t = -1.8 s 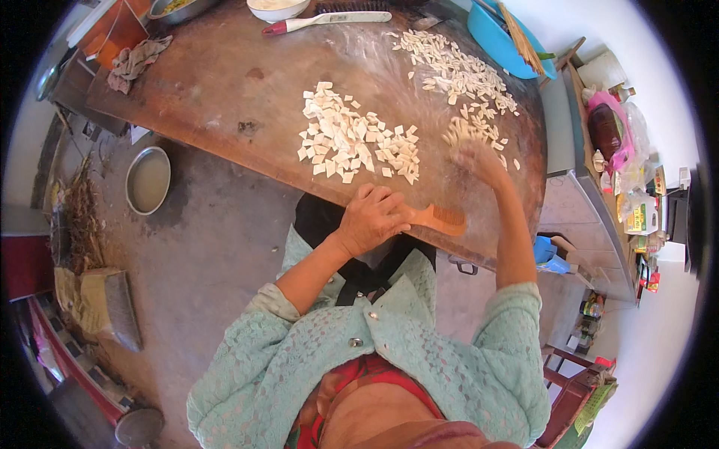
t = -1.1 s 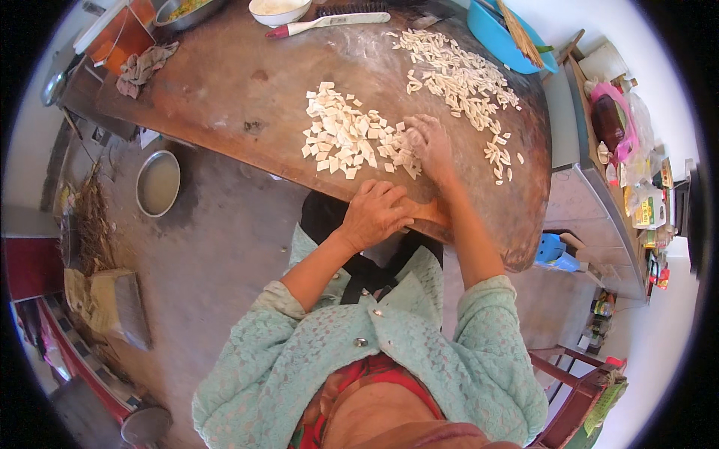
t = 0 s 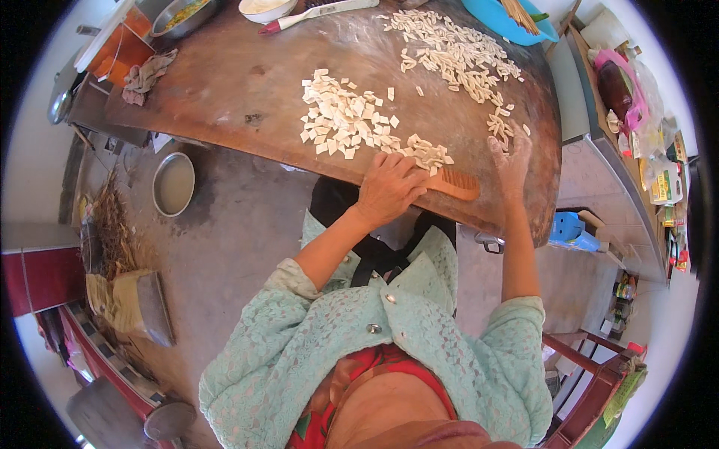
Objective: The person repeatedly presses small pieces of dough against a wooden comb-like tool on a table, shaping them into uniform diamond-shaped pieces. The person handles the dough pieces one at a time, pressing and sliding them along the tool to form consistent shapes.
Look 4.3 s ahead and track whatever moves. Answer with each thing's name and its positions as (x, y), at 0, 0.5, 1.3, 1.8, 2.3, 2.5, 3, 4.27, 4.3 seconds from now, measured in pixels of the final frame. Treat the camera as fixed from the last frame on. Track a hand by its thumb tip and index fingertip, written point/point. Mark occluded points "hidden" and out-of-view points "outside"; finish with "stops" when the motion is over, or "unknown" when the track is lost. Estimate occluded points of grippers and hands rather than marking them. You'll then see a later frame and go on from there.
wooden comb: (445, 182) (444, 187) (444, 188) (438, 189) (464, 195) (469, 196) stops
handful of flat dough diamonds: (427, 154) (427, 154) (427, 154) (437, 158) (448, 153) stops
bunch of rolled dough shells: (475, 84) (459, 65) (437, 45) (446, 41) stops
left hand: (424, 193)/(425, 178) (425, 206)/(427, 193) (427, 206)/(429, 192) (424, 203)/(424, 191) (445, 207)/(451, 197) (449, 209)/(456, 200) stops
right hand: (487, 139)/(508, 121) (428, 97)/(455, 68) (421, 96)/(429, 66) (430, 154)/(427, 135) (465, 136)/(462, 124) (485, 147)/(479, 138) (480, 173)/(485, 170) (464, 153)/(470, 148) (464, 154)/(470, 149)

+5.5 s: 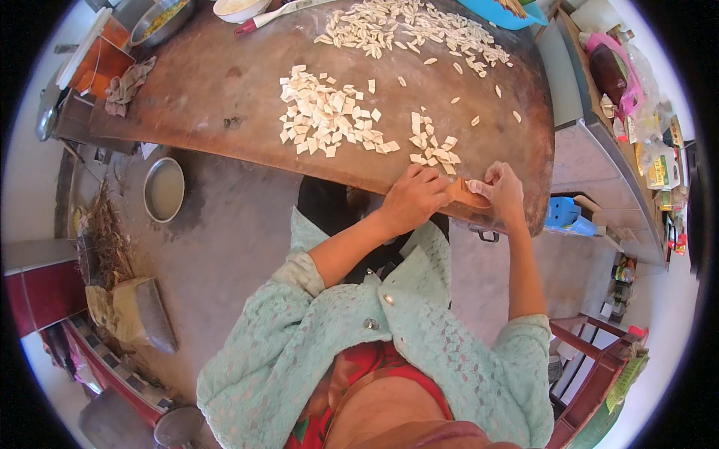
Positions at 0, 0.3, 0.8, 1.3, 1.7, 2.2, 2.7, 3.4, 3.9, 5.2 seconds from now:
right hand: (470, 184)/(489, 181) (470, 172)/(484, 173) (451, 143)/(452, 133) (475, 173)/(480, 172) (465, 177)/(488, 174) (468, 156)/(469, 157) (452, 135)/(456, 133) (478, 147)/(479, 146) (478, 182)/(492, 175) (466, 186)/(477, 181)

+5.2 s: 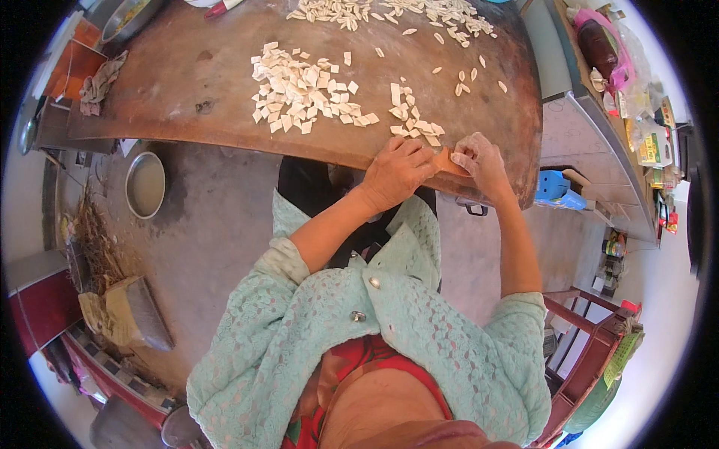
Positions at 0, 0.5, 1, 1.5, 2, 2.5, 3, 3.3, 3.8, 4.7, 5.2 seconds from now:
left hand: (426, 175)/(428, 168) (426, 171)/(428, 167) (426, 173)/(431, 166) (427, 175)/(429, 169) (426, 172)/(433, 166) (430, 172)/(436, 166) (427, 174)/(434, 167) (426, 176)/(430, 168) (427, 171)/(429, 166) (429, 172)/(447, 151) (431, 173)/(451, 153)
right hand: (452, 158)/(463, 153) (452, 143)/(457, 142) (437, 125)/(443, 121) (455, 156)/(467, 153) (452, 140)/(454, 150) (426, 114)/(428, 109) (457, 132)/(459, 130) (447, 155)/(458, 148) (454, 137)/(452, 144) (461, 156)/(463, 150) (460, 157)/(462, 148)

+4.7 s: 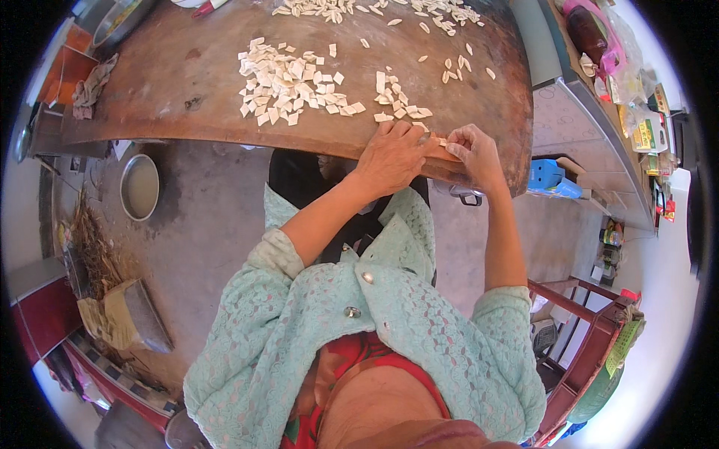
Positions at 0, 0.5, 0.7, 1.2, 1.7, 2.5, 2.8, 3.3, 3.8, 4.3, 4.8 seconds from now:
wooden comb: (438, 149) (438, 149) (438, 149) (438, 150) (440, 150) (429, 153) (431, 152) (418, 152) (417, 155) (412, 154) (421, 152)
left hand: (419, 161)/(437, 139) (421, 162)/(440, 141) (421, 160)/(441, 140) (419, 161)/(431, 146) (414, 160)/(420, 154) (406, 164)/(411, 157) (408, 162)/(411, 156) (398, 165)/(403, 159) (393, 167)/(398, 160) stops
right hand: (451, 145)/(453, 138) (450, 145)/(452, 137) (452, 140)/(454, 135) (453, 147)/(464, 142) (460, 129)/(465, 129) (435, 136)/(449, 131) (444, 129)/(447, 133) (421, 123)/(429, 123) (427, 147)/(444, 145) (427, 130)/(429, 127) (439, 117)/(444, 114)

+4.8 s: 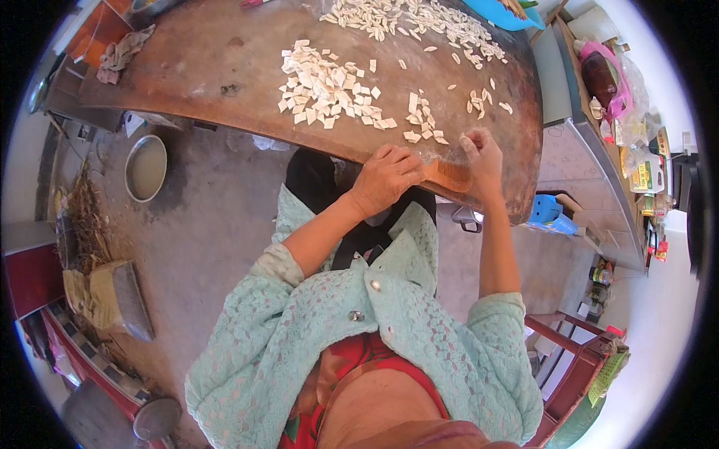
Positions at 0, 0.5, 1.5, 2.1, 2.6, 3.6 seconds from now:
right hand: (458, 143)/(462, 140) (449, 166)/(465, 162) (455, 142)/(459, 144) (450, 158)/(463, 155) (450, 137)/(454, 132) (451, 160)/(462, 155)

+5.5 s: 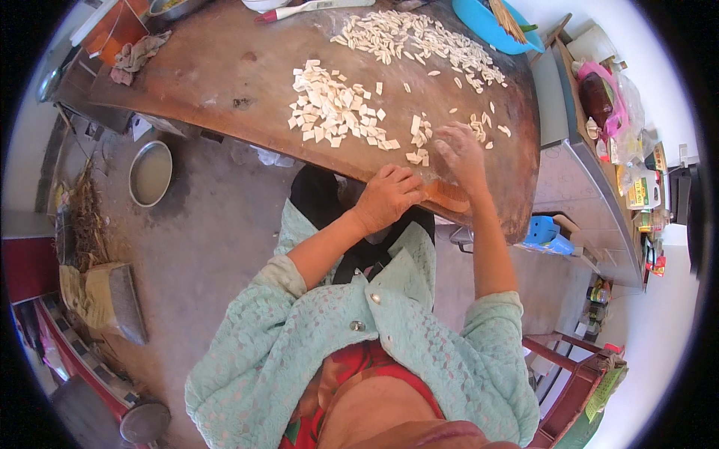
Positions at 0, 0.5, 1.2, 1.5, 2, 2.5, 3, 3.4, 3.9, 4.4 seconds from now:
handful of flat dough diamonds: (420, 140) (436, 167) (432, 166) (443, 164) (433, 163) stops
left hand: (414, 200)/(421, 195) (414, 200)/(419, 195) (414, 199)/(420, 192) (440, 178)/(440, 158) (422, 201)/(425, 189) stops
right hand: (437, 144)/(438, 129) (456, 153)/(456, 163) (459, 172)/(460, 171) (457, 166)/(459, 166) (454, 180)/(468, 184) (452, 181)/(451, 177) (459, 171)/(463, 170) (452, 184)/(457, 184) (456, 176)/(475, 181) (455, 172)/(450, 176)

